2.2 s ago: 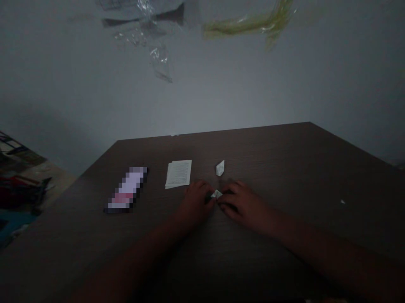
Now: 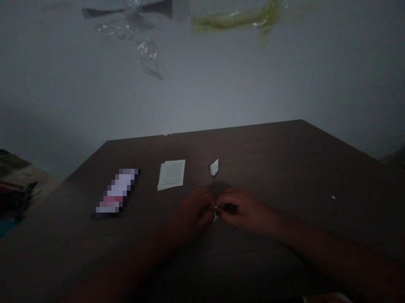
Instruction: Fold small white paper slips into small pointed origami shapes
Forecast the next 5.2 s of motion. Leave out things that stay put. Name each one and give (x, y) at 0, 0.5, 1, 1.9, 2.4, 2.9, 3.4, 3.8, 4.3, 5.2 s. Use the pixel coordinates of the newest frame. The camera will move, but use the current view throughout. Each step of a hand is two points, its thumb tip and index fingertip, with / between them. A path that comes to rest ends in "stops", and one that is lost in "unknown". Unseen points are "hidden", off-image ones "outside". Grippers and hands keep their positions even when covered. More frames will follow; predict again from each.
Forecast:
small folded white paper slip: (216, 211) (218, 210) (216, 211) (217, 210) (216, 210) (208, 192) (212, 199) (214, 194) (214, 192) (216, 196)
left hand: (213, 207)/(211, 216) (216, 208)/(214, 218) (216, 205)/(209, 218) (216, 205)/(207, 218) (214, 204)/(206, 218) (199, 188)/(196, 199) (202, 193)/(202, 199) (198, 192)/(200, 195) (201, 197)/(205, 196) (208, 201)/(212, 201)
right hand: (216, 213)/(220, 217) (216, 208)/(225, 216) (214, 210)/(229, 220) (214, 205)/(226, 216) (214, 205)/(226, 216) (216, 194)/(220, 197) (219, 197)/(222, 202) (225, 198)/(228, 199) (225, 194)/(228, 201) (222, 199)/(224, 202)

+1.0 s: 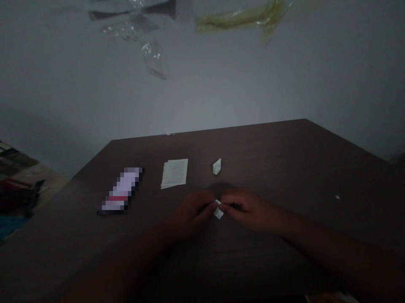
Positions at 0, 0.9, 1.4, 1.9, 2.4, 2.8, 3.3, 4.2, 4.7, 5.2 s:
small folded white paper slip: (218, 210) (220, 209) (219, 209) (211, 191) (214, 197) (216, 192) (217, 191) (218, 194) (215, 193) (217, 191)
left hand: (218, 204)/(211, 216) (218, 203)/(210, 216) (217, 202)/(208, 216) (202, 186)/(199, 197) (205, 192)/(204, 197) (201, 190)/(203, 193) (204, 196)/(208, 195) (210, 199)/(214, 200) (212, 195)/(209, 193) (211, 195)/(213, 195)
right hand: (216, 208)/(231, 218) (216, 203)/(228, 215) (217, 203)/(229, 214) (218, 193)/(222, 195) (221, 196)/(224, 200) (227, 196)/(230, 197) (227, 192)/(231, 199) (224, 197)/(226, 200) (218, 196)/(218, 199) (219, 187)/(228, 187)

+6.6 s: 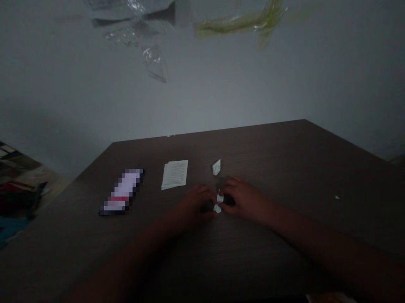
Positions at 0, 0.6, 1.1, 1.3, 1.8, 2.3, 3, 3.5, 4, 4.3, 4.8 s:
left hand: (212, 216)/(217, 207) (212, 216)/(220, 200) (209, 214)/(222, 207) (209, 212)/(222, 208) (212, 211)/(222, 208) (215, 204)/(213, 207) (216, 204)/(214, 207) (215, 205)/(215, 204) (215, 206)/(216, 204) (216, 209)/(224, 207) (219, 214)/(223, 211)
right hand: (219, 206)/(218, 200) (222, 198)/(221, 200) (224, 194)/(227, 197) (222, 192)/(228, 196) (226, 182)/(230, 189) (224, 200)/(223, 202) (223, 211)/(225, 207) (223, 207)/(225, 205) (226, 215)/(225, 204) (228, 205)/(228, 202) (225, 209)/(228, 205)

